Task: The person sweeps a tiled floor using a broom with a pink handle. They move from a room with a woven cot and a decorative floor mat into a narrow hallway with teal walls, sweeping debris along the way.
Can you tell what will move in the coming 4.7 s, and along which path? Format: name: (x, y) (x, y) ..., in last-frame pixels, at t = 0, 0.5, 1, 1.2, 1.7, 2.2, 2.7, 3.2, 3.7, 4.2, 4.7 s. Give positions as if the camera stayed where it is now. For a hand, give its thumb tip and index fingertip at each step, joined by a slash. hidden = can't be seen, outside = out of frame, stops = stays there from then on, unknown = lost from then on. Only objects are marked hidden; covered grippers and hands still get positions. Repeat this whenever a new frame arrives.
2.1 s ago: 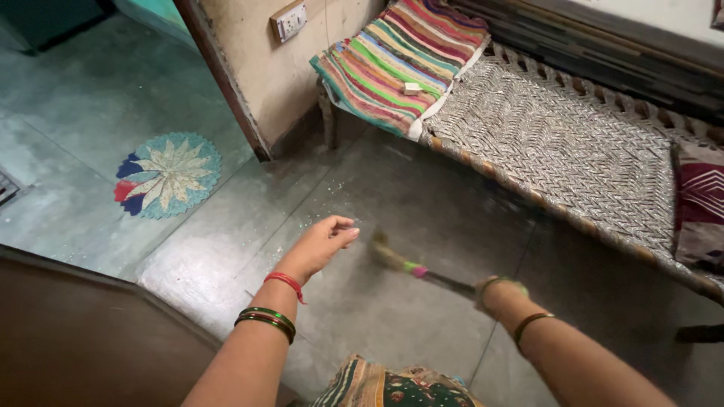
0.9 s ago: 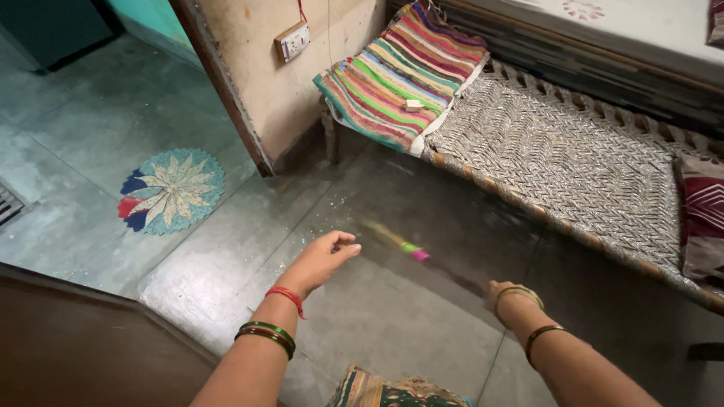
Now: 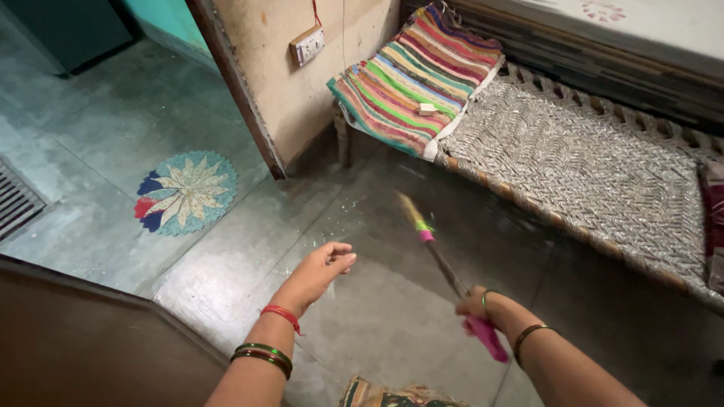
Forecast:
grass broom with pink handle: (443, 266) (409, 287) (445, 280) (409, 281) (447, 245) (415, 233) (438, 226) (433, 203) (401, 210) (404, 163) (374, 171)
left hand: (352, 257)/(350, 250) (352, 257)/(351, 250) (348, 260)/(347, 254) (350, 259)/(348, 253) (335, 229)/(333, 226) (368, 204)/(361, 204) (372, 214)/(363, 214) (379, 208)/(370, 208) (350, 173)/(345, 176) (311, 147)/(309, 151) (291, 150)/(290, 156)
right hand: (458, 309)/(463, 316) (430, 323)/(437, 321) (442, 313)/(445, 318) (425, 316)/(430, 318) (453, 275)/(456, 262) (451, 257)/(443, 242) (455, 251)/(450, 234) (449, 228)/(447, 219) (426, 223)/(420, 215) (407, 183)/(410, 188) (395, 186)/(395, 181)

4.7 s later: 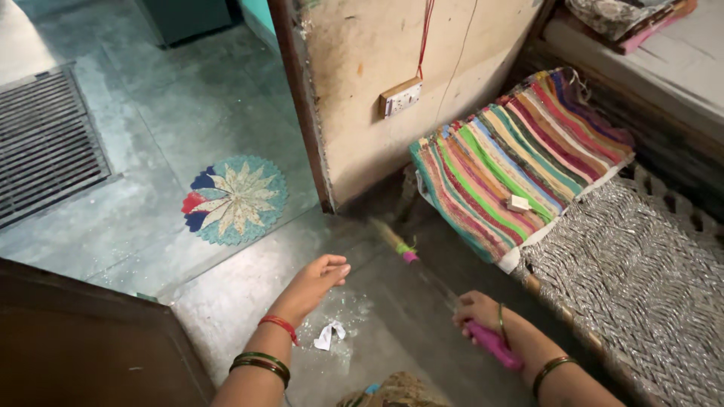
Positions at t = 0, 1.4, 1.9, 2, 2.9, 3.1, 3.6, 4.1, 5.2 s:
grass broom with pink handle: (437, 284) (405, 135) (397, 67) (391, 69) (461, 90) (476, 92) (470, 120) (479, 104) (387, 56)
left hand: (345, 269)/(344, 264) (374, 170)/(370, 166) (384, 121)/(376, 123) (382, 113)/(374, 117) (434, 53)/(429, 59) (446, 50)/(440, 57) (464, 56)/(455, 64) (478, 68)/(462, 57) (411, 20)/(396, 21)
right hand: (456, 315)/(458, 304) (403, 113)/(399, 119) (401, 56)/(395, 60) (405, 55)/(396, 61) (464, 79)/(476, 77) (478, 77)/(483, 79) (466, 109)/(466, 114) (472, 93)/(473, 98) (386, 103)/(387, 104)

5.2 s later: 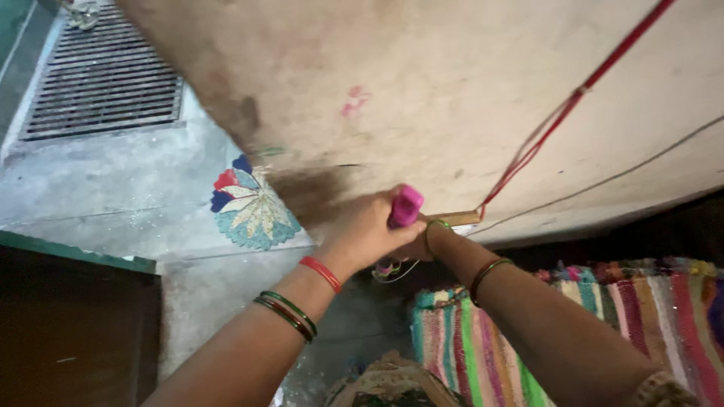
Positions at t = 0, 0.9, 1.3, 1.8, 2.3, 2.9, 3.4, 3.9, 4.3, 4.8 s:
grass broom with pink handle: (403, 217) (374, 252) (359, 247) (305, 280) (309, 321) (353, 369) (305, 392) outside (313, 390) (284, 364)
left hand: (425, 226)/(410, 208) (377, 275)/(371, 255) (359, 251)/(344, 242) (313, 266)/(302, 244) (330, 341)/(319, 323) outside/(290, 377) outside outside outside outside
right hand: (391, 253)/(396, 249) (392, 284)/(404, 277) (370, 268)/(377, 262) (307, 285)/(316, 274) (352, 287)/(360, 298) (340, 357)/(340, 361) outside outside outside (306, 382)/(310, 386)

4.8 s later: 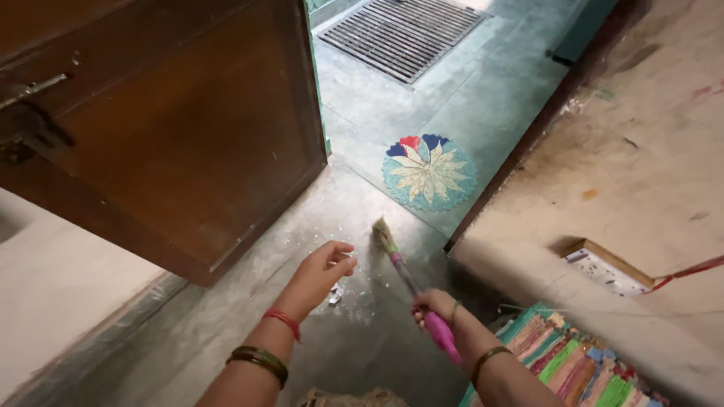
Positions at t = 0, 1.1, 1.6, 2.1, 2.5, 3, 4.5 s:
grass broom with pink handle: (408, 280) (405, 209) (437, 149) (427, 153) (406, 188) (393, 239) (427, 282)
round teal flower-pattern mat: (429, 172) (419, 161) (437, 134) (459, 132) stops
left hand: (353, 262)/(354, 252) (335, 181)/(336, 178) (361, 159)/(359, 161) (368, 149)/(367, 150) (342, 171)/(344, 170) (318, 211)/(323, 209) (297, 311)/(302, 305)
right hand: (415, 304)/(416, 309) (398, 227)/(399, 231) (428, 168)/(433, 167) (421, 169)/(421, 172) (404, 199)/(403, 205) (390, 237)/(390, 242) (424, 295)/(425, 299)

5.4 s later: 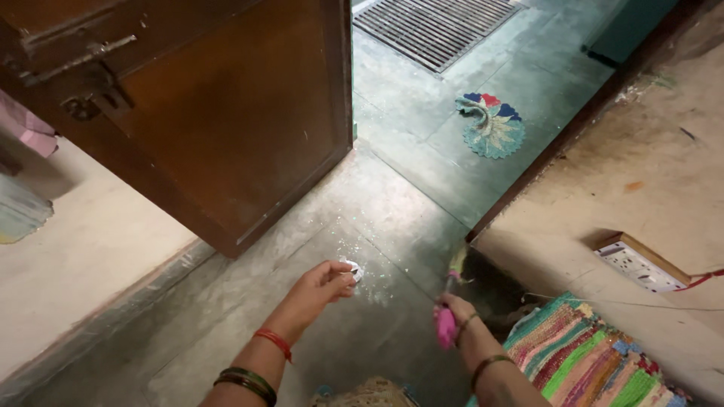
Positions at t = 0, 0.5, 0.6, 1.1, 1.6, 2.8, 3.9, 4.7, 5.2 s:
grass broom with pink handle: (450, 288) (421, 285) (413, 299) (385, 292) (401, 288) (431, 343) (489, 340) (524, 338) (522, 343)
left hand: (349, 277)/(353, 272) (317, 285)/(325, 280) (309, 287)/(318, 283) (278, 298)/(288, 294) (287, 288)/(296, 284) (330, 292)/(337, 287) (374, 305)/(378, 300) (393, 306)/(396, 301) (382, 300)/(385, 294)
right hand: (439, 296)/(438, 302) (414, 295)/(413, 301) (394, 298)/(395, 301) (371, 306)/(372, 311) (406, 330)/(414, 332) (486, 379)/(485, 361) (526, 380)/(530, 375) (558, 371)/(554, 363) (560, 368)/(560, 364)

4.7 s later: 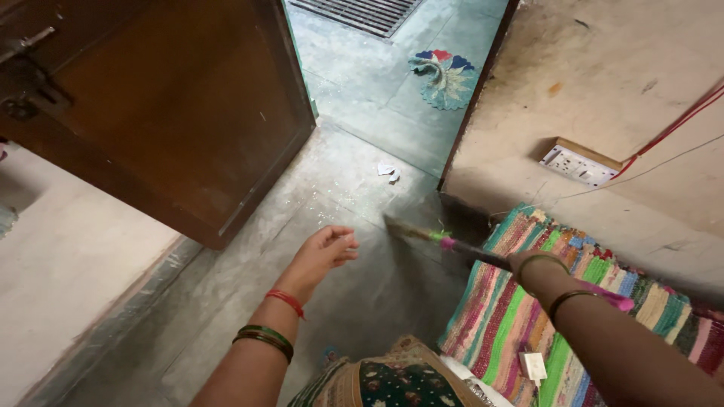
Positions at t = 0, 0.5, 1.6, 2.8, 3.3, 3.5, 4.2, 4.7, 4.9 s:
grass broom with pink handle: (486, 257) (488, 263) (397, 258) (349, 280) (335, 249) (323, 270) (292, 262) (330, 223) (316, 234)
left hand: (347, 236)/(353, 234) (335, 231)/(341, 228) (274, 233)/(283, 228) (197, 244)/(210, 239) (149, 224)/(167, 221) (155, 203)/(174, 202) (123, 189)/(142, 189) (117, 201)/(138, 200) (146, 196)/(164, 195)
right hand: (517, 279)/(515, 275) (522, 278)/(523, 276) (444, 273)/(443, 264) (386, 280)/(392, 276) (372, 264)/(377, 256) (361, 281)/(368, 276) (328, 276)/(335, 265) (356, 252)/(365, 242) (349, 252)/(354, 239)

